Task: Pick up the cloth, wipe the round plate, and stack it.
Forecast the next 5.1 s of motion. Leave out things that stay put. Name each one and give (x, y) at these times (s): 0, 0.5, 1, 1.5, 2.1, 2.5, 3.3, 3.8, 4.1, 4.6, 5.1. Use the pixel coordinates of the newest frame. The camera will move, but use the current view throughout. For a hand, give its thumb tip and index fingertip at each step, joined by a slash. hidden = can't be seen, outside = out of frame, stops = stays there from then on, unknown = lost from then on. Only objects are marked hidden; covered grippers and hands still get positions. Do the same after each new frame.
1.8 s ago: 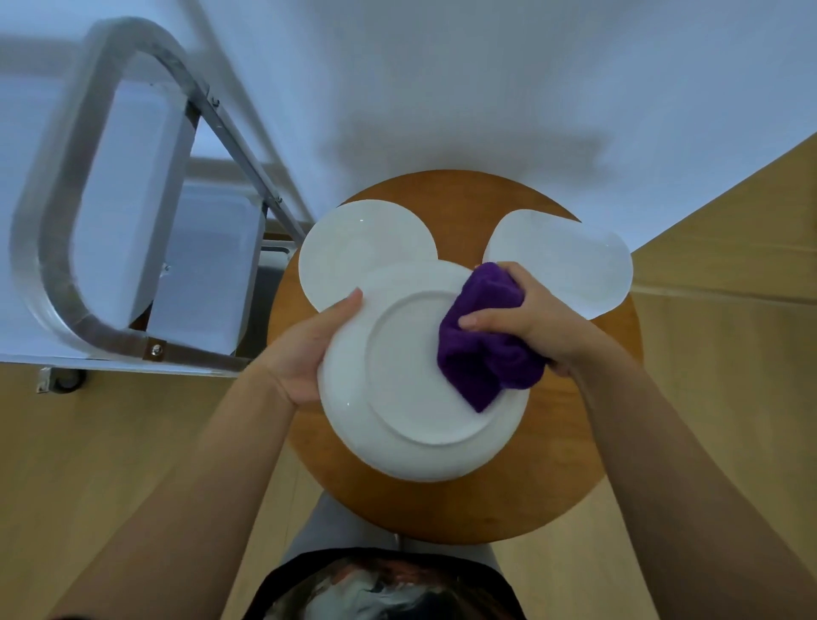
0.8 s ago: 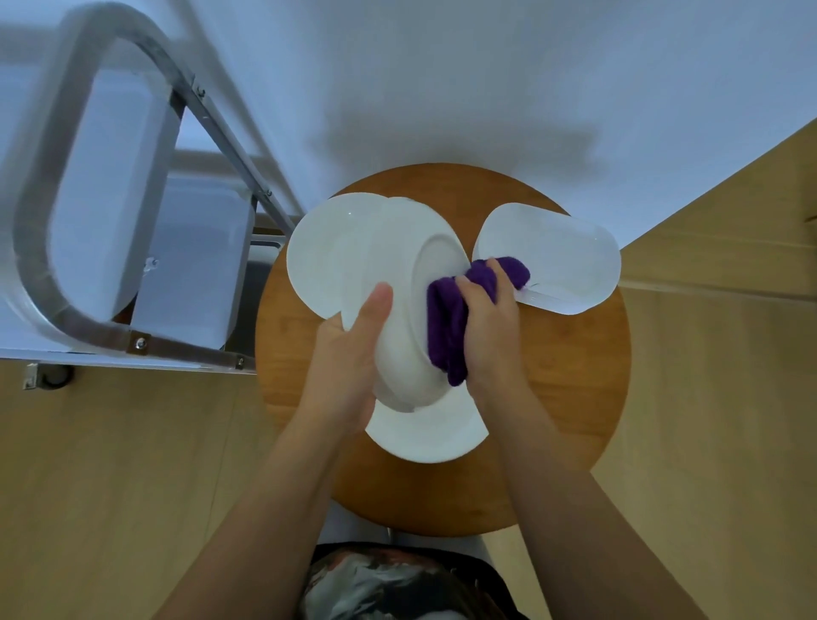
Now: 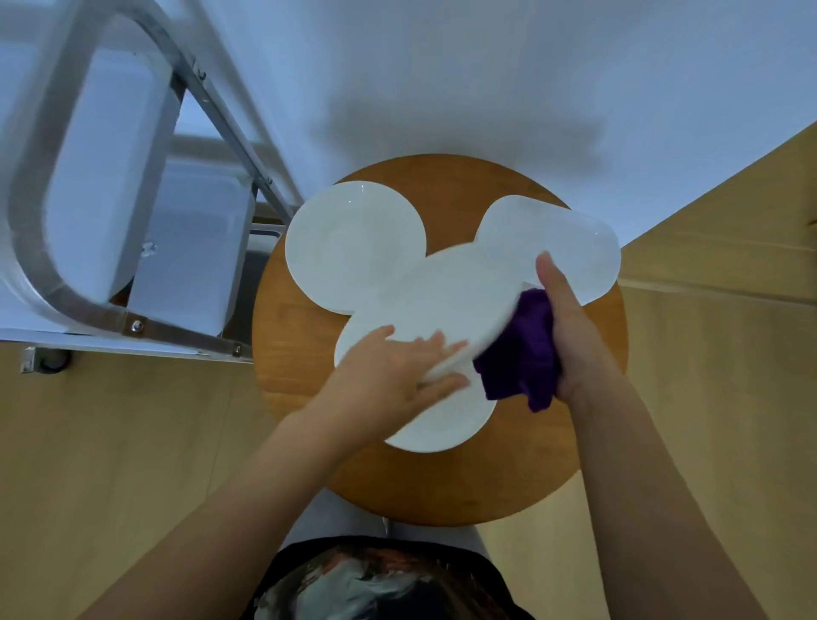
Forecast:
purple cloth: (521, 353) (549, 425) (441, 321) (562, 349) (516, 386) (491, 345) (420, 274) (401, 237) (401, 210) (352, 325) (418, 342)
round white plate: (437, 313) (444, 363) (433, 389) (426, 387) (424, 368) (421, 386) stops
round white plate: (355, 247) (355, 247) (355, 247) (355, 247) (355, 247) (355, 247) (312, 192) (300, 185) (302, 192) (362, 253) (412, 302)
left hand: (466, 371)/(452, 344) (377, 345)/(364, 333) (370, 353)/(374, 374) (356, 356)/(360, 381) (358, 347)/(341, 330) (361, 347)/(345, 357) (293, 253)/(297, 268) (276, 217)/(304, 231) (283, 234)/(328, 238) (299, 248)/(351, 272) (334, 259)/(375, 274)
right hand: (524, 260)/(497, 291) (506, 376)/(505, 363) (433, 355)/(426, 320) (532, 363)/(539, 338) (504, 354)/(513, 350) (477, 330)/(489, 312) (411, 261)/(438, 227) (377, 241)/(440, 207) (357, 219)/(421, 181) (355, 358)/(327, 323) (398, 384)/(405, 305)

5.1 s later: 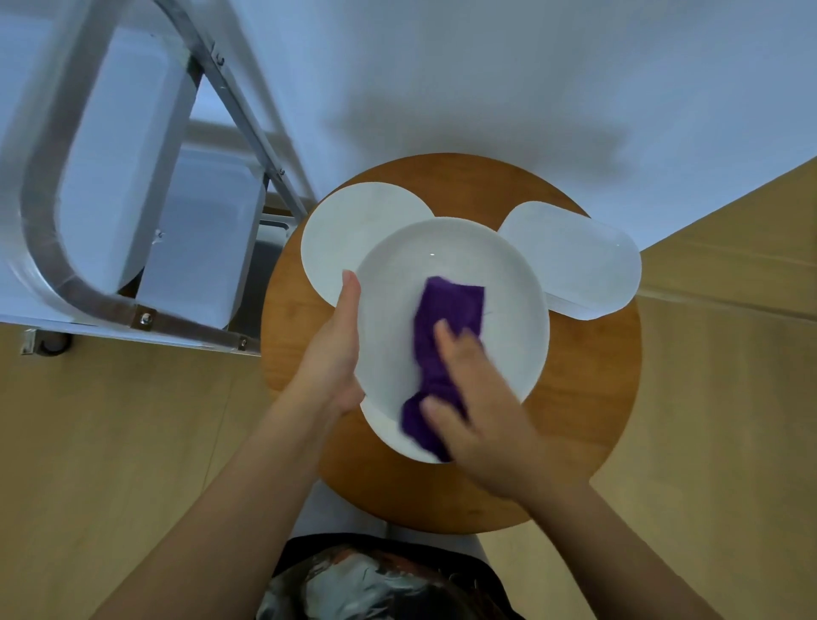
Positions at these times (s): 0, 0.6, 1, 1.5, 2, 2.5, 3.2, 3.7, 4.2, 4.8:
purple cloth: (442, 355) (487, 290) (419, 377) (509, 360) (563, 353) (438, 334) (521, 357) (508, 354) (510, 344) (451, 365)
round white plate: (451, 322) (443, 325) (435, 301) (460, 305) (419, 330) (423, 357) (452, 314) (443, 324) (457, 329) (441, 321)
left hand: (358, 264)/(397, 280) (350, 272)/(386, 284) (347, 252)/(385, 270) (348, 235)/(365, 253) (321, 273)/(348, 302) (382, 271)/(391, 324) (377, 266)/(400, 266) (412, 280)/(423, 259) (429, 315)/(441, 291) (410, 283)/(422, 281)
right hand: (420, 398)/(430, 316) (449, 319)/(486, 267) (367, 431)/(399, 365) (461, 355)/(499, 304) (532, 339)/(558, 313) (416, 381)/(407, 247) (516, 330)/(502, 336) (516, 324)/(521, 311) (522, 306)/(529, 295) (418, 391)/(437, 324)

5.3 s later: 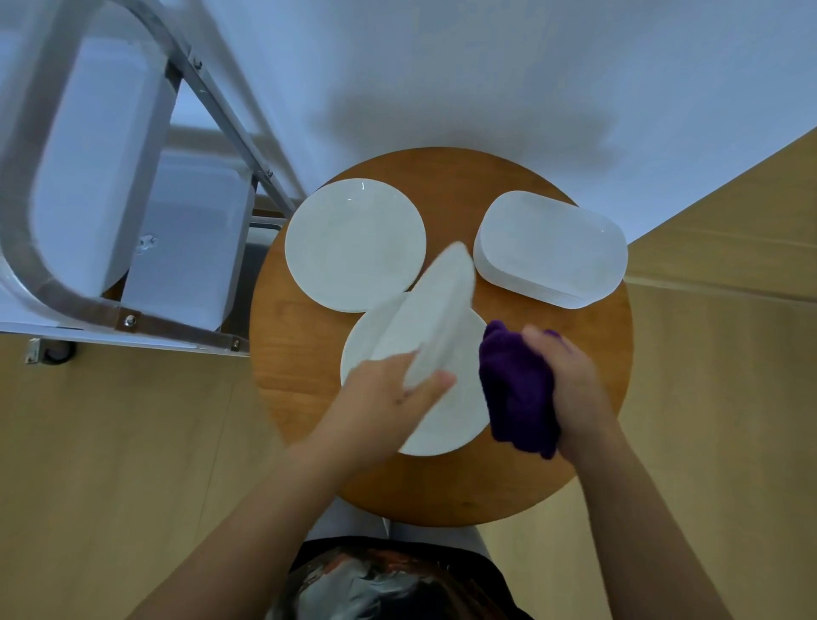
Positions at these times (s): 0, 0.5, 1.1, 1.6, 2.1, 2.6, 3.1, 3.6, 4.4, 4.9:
purple cloth: (518, 387) (545, 408) (556, 403) (455, 299) (389, 246) (408, 239) (403, 230) (342, 214) (445, 328) (482, 244)
round white plate: (428, 322) (441, 362) (424, 379) stops
round white plate: (355, 244) (355, 244) (355, 244) (355, 244) (335, 224) (310, 194) (308, 176) (366, 213) (458, 317) (427, 287)
left hand: (457, 369)/(440, 359) (448, 399)/(419, 332) (353, 367)/(335, 325) (306, 289)/(294, 296) (308, 269)/(299, 282) (289, 234)/(292, 228) (264, 203)/(303, 208) (305, 228)/(346, 228) (361, 274)/(410, 290) (332, 256)/(368, 262)
right hand: (508, 331)/(502, 337) (505, 366)/(505, 360) (506, 366)/(528, 370) (440, 271)/(450, 264) (383, 226)/(391, 208) (395, 224)/(432, 201) (375, 218)/(445, 199) (318, 253)/(322, 210) (426, 361)/(422, 295) (437, 282)/(467, 219)

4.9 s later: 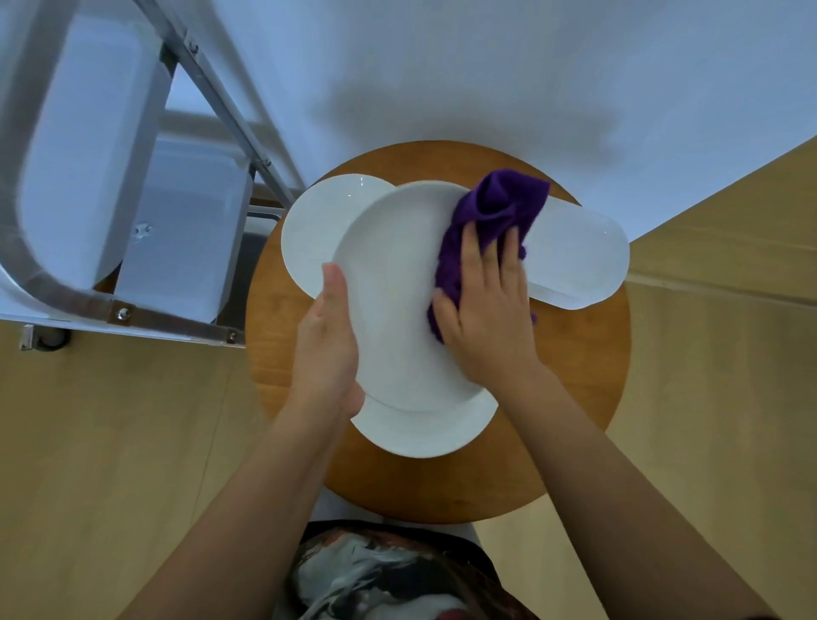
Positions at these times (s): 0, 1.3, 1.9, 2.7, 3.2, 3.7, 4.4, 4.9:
purple cloth: (485, 245) (525, 413) (532, 386) (442, 334) (474, 347) (514, 334) (459, 352) (463, 310)
round white plate: (430, 297) (441, 339) (433, 322) (412, 351) (414, 305) (450, 364) (419, 277) (425, 314)
left hand: (332, 257)/(369, 263) (338, 257)/(380, 301) (326, 308)/(355, 321) (368, 268)/(376, 315) (300, 265)/(339, 281) (380, 299)/(413, 294) (419, 283)/(438, 298) (427, 306)/(449, 282)
right hand: (438, 283)/(470, 220) (459, 443)/(494, 372) (531, 332)/(520, 328) (414, 381)/(386, 249) (465, 321)/(503, 279) (487, 284)/(500, 271) (450, 341)/(459, 326) (449, 314)/(438, 270)

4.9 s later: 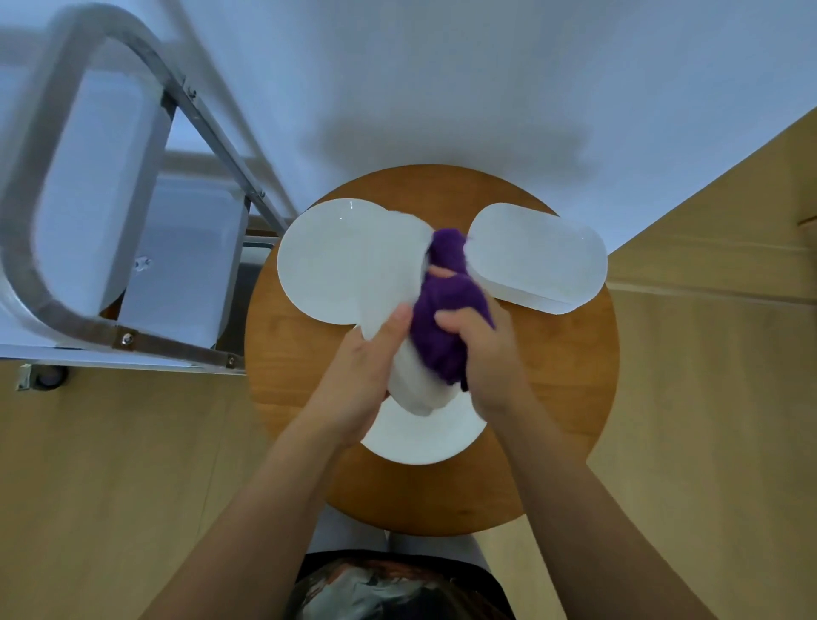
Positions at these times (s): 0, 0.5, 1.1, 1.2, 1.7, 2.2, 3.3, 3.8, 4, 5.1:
purple cloth: (447, 309) (524, 377) (534, 400) (529, 406) (512, 379) (455, 318) (396, 251) (418, 225) (369, 232) (400, 321)
round white plate: (411, 313) (422, 328) (427, 380) (420, 384) (412, 381) (414, 391) stops
round white plate: (334, 261) (334, 261) (334, 261) (334, 261) (334, 261) (334, 261) (318, 228) (358, 239) (389, 252) (434, 333)
left hand: (412, 303)/(432, 283) (435, 348)/(447, 352) (424, 490)/(447, 417) (414, 495)/(454, 421) (449, 470)/(461, 413) (290, 296)/(276, 298) (271, 226)/(283, 231) (287, 221)/(334, 232) (296, 224)/(348, 237) (345, 265)/(387, 288)
right hand: (434, 312)/(422, 274) (507, 336)/(510, 339) (498, 371)/(503, 364) (494, 381)/(502, 373) (499, 346)/(517, 333) (441, 302)/(461, 280) (377, 261)/(422, 213) (372, 211)/(427, 177) (323, 251)/(343, 201) (364, 352)/(378, 284)

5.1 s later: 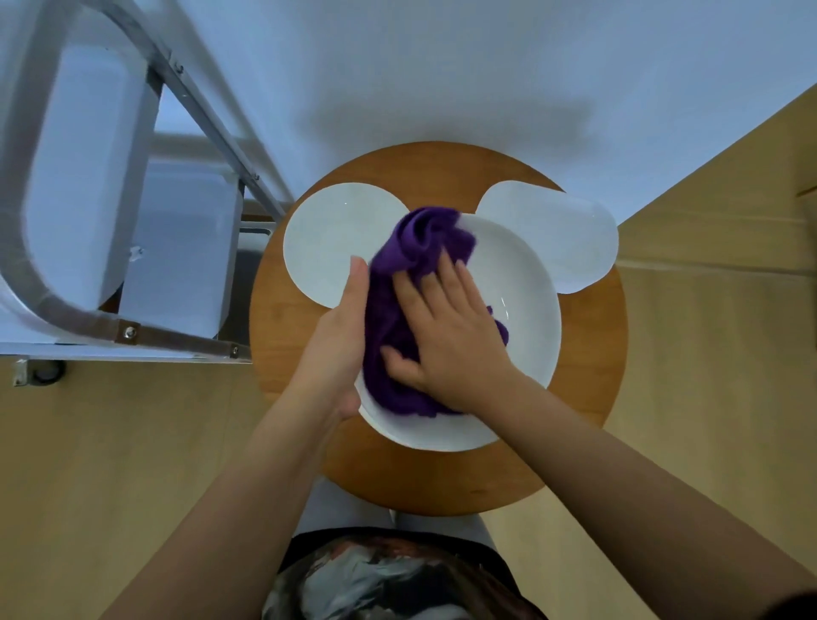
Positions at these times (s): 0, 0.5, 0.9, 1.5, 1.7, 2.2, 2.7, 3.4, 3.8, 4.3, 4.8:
purple cloth: (416, 307) (469, 341) (455, 356) (551, 364) (563, 325) (435, 320) (475, 317) (463, 310) (453, 364) (465, 273) (549, 377)
round white plate: (460, 320) (448, 279) (432, 294) (444, 329) (408, 313) (412, 318) (423, 289) (436, 275) (420, 279) (413, 292) (442, 306)
left hand: (362, 251)/(404, 274) (356, 248)/(385, 260) (347, 235)/(376, 245) (339, 272)/(369, 292) (315, 239)/(339, 285) (360, 232)/(364, 298) (322, 278)/(354, 278) (395, 254)/(406, 250) (351, 260)/(371, 254) (397, 262)/(401, 258) (476, 348)/(458, 353)
right hand: (381, 340)/(392, 269) (427, 344)/(466, 295) (435, 399)/(437, 369) (515, 337)/(527, 315) (515, 328)/(543, 290) (429, 340)/(420, 235) (485, 296)/(497, 268) (485, 289)/(505, 292) (466, 348)/(472, 324) (443, 293)/(449, 255) (573, 359)/(569, 350)

